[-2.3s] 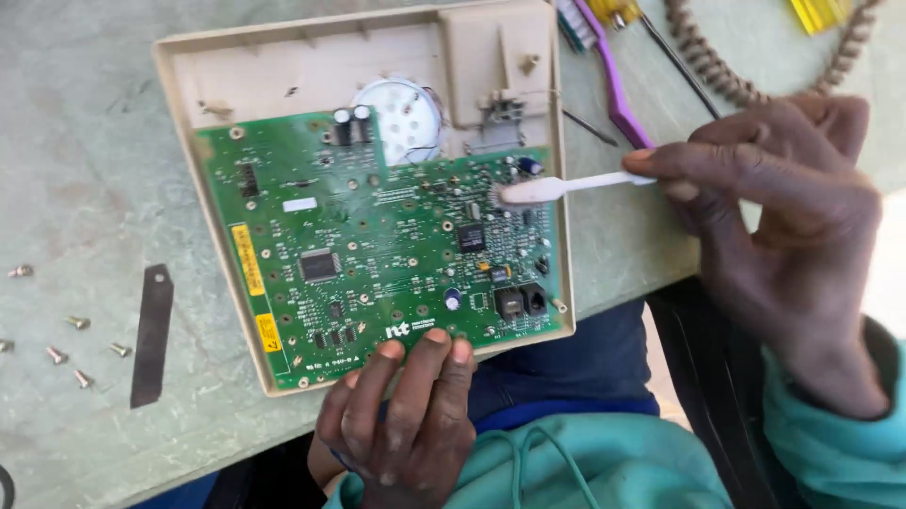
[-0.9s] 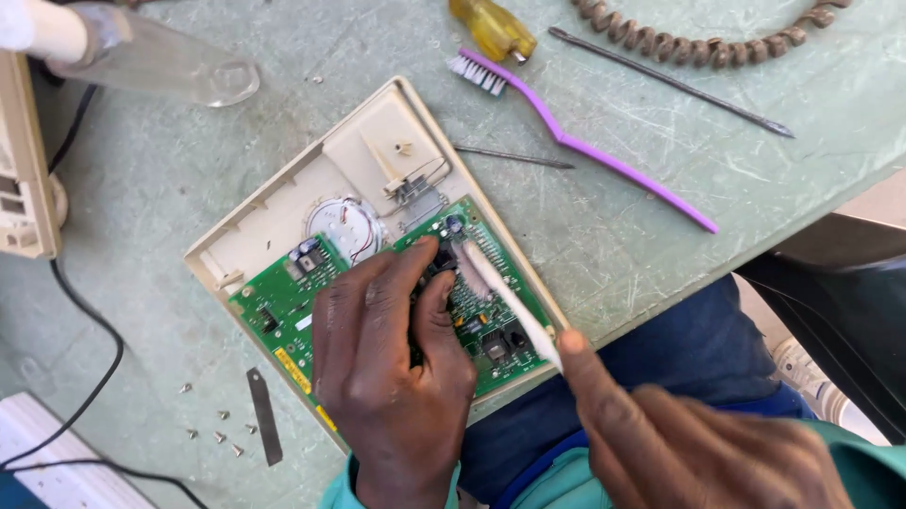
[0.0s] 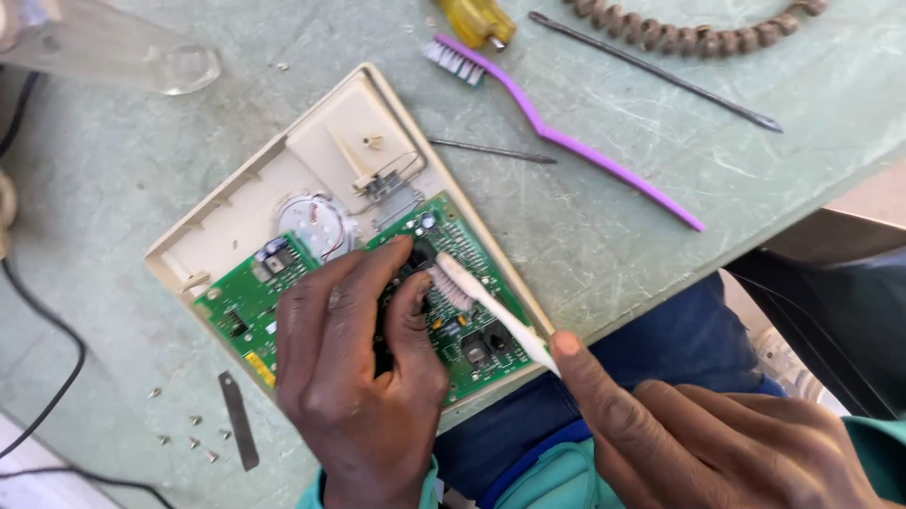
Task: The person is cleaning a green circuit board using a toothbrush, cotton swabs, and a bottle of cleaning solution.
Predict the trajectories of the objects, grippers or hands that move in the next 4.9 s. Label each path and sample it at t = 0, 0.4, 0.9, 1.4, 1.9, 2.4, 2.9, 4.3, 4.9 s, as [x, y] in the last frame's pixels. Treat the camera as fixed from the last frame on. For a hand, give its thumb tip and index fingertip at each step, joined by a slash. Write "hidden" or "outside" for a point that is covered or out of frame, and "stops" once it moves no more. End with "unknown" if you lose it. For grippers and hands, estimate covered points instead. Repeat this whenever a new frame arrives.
white and green toothbrush: [529, 342] [495, 311] [502, 305] [592, 360] [558, 227] [536, 179] [551, 173] [603, 203] [589, 182]
beige phone base with green circuit board: [347, 269] [329, 266] [340, 271] [340, 280] [314, 311] [319, 320] [317, 324] [337, 315] [337, 313]
left hand: [412, 266]/[401, 240] [399, 263]/[391, 238] [399, 261]/[390, 236] [394, 275]/[391, 244] [370, 295]/[380, 255] [361, 325]/[380, 268] [367, 317]/[378, 274] [403, 282]/[396, 285] [406, 292]/[399, 290]
right hand: [597, 425]/[550, 338] [576, 354]/[529, 295] [557, 367]/[525, 301] [624, 393]/[594, 302] [597, 222]/[588, 195] [545, 165]/[550, 155] [581, 148]/[582, 123] [613, 214]/[615, 155] [605, 203]/[605, 142]

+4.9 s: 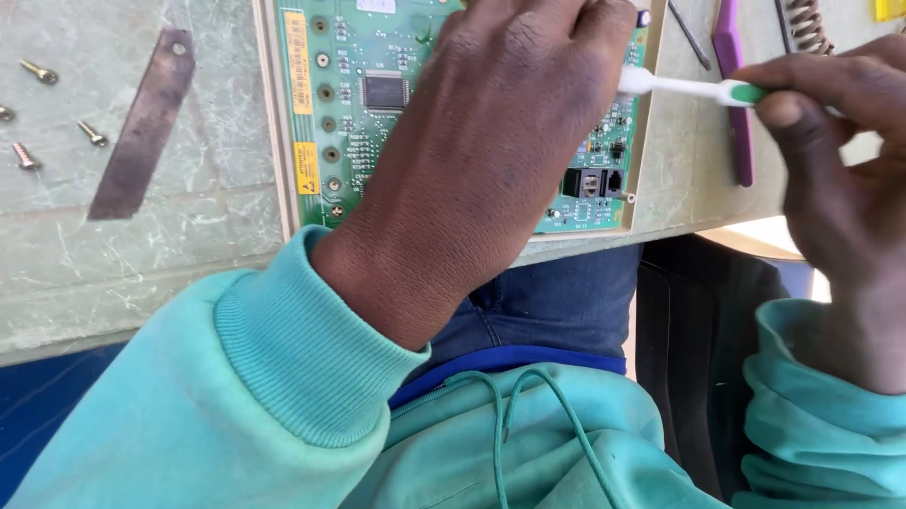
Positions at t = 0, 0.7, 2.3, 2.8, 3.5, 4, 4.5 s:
white and green toothbrush: [728, 92] [716, 132] hidden [674, 107] [709, 340] [850, 277] [725, 303]
beige phone base with green circuit board: [446, 49] [452, 46] outside [472, 28] [470, 33] [587, 116] [536, 135]
left hand: [555, 75]/[607, 43] [504, 85]/[599, 58] [623, 33]/[630, 0] [487, 135]/outside [481, 92]/outside [339, 216]/[406, 112] [301, 247]/[301, 179]
right hand: [760, 102]/[750, 70] [767, 136]/[750, 106] unknown

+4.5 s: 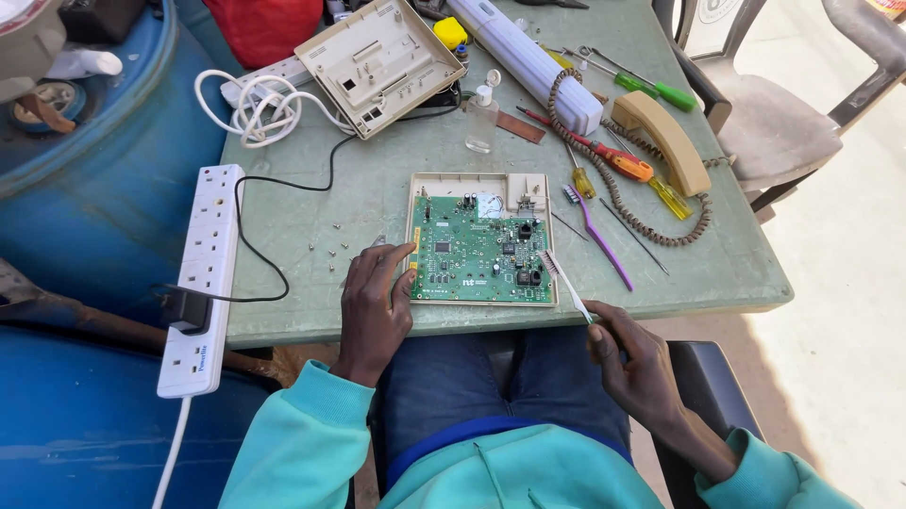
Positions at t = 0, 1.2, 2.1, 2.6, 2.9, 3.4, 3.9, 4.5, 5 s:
white and green toothbrush: [578, 301] [514, 225] [488, 287] [475, 270] [469, 268] [481, 259] [444, 257] [434, 270] [472, 293]
beige phone base with green circuit board: [480, 238] [473, 229] [488, 249] [495, 249] [498, 250] [503, 248] [509, 244] [509, 245] [490, 252]
left hand: [407, 275]/[412, 245] [434, 163]/[440, 154] [418, 180]/[427, 188] [424, 193]/[427, 191] [424, 193]/[431, 192] [416, 203]/[433, 186] [424, 201]/[436, 191] [424, 204]/[438, 193] [430, 192]/[432, 200]
right hand: [594, 333]/[584, 303] [529, 241]/[524, 226] [501, 302]/[498, 281] [485, 282]/[475, 266] [483, 276]/[474, 260] [491, 273]/[482, 257] [457, 281]/[448, 262] [446, 293]/[442, 276] [480, 319]/[477, 305]

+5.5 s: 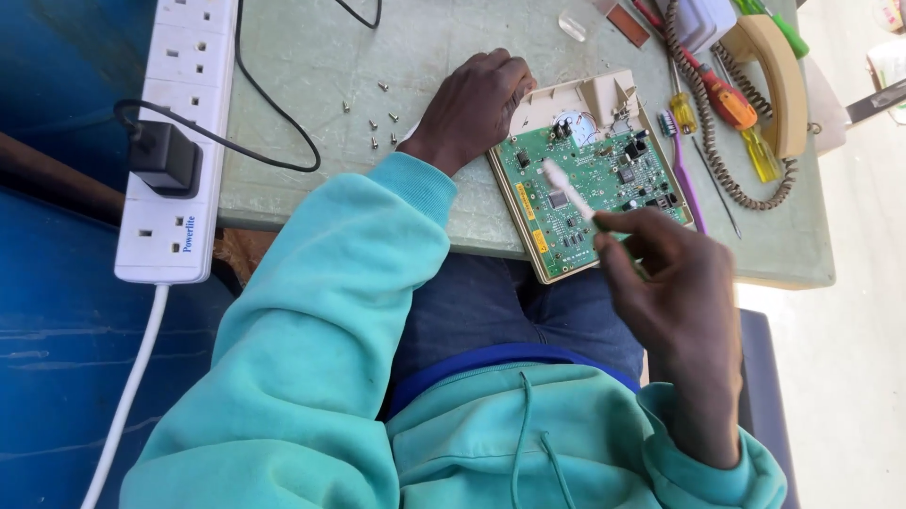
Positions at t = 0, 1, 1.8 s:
white and green toothbrush: [589, 213] [655, 185] [629, 225]
left hand: [529, 84]/[523, 93] [550, 108]/[536, 96] [542, 120]/[531, 98]
right hand: [598, 238]/[591, 228] [660, 214]/[656, 185] [653, 252]/[639, 237]

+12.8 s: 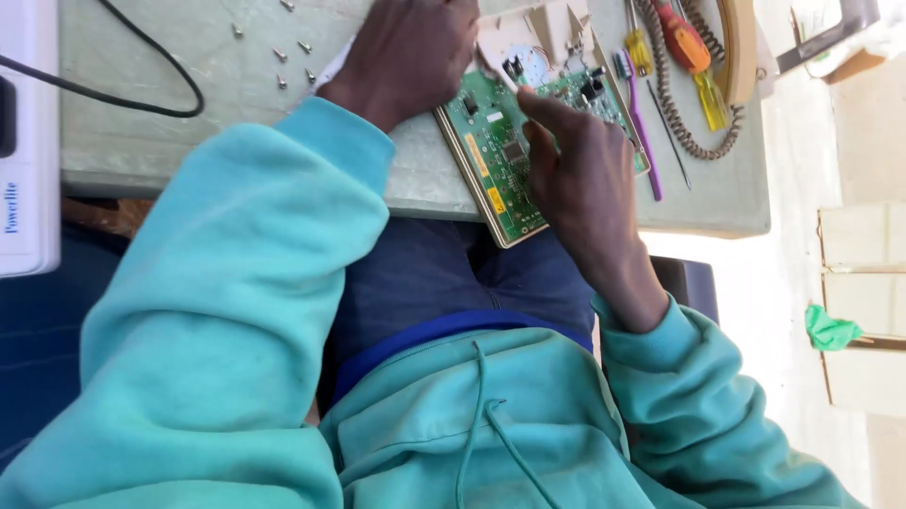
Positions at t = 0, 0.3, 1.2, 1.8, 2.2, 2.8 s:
white and green toothbrush: [518, 91] [577, 113] [585, 141] [561, 116] [536, 110] [577, 127]
beige phone base with green circuit board: [538, 120] [529, 118] [531, 127] [553, 116] stops
left hand: [465, 24]/[454, 34] [449, 36]/[449, 42] [462, 31]/[445, 28] [491, 23]/[532, 32] [486, 27]/[532, 38] [486, 27]/[529, 39]
right hand: [529, 129]/[518, 94] [597, 147]/[589, 112] [602, 172]/[590, 125] [558, 129]/[542, 105] [492, 122]/[521, 107] [537, 152]/[555, 122]

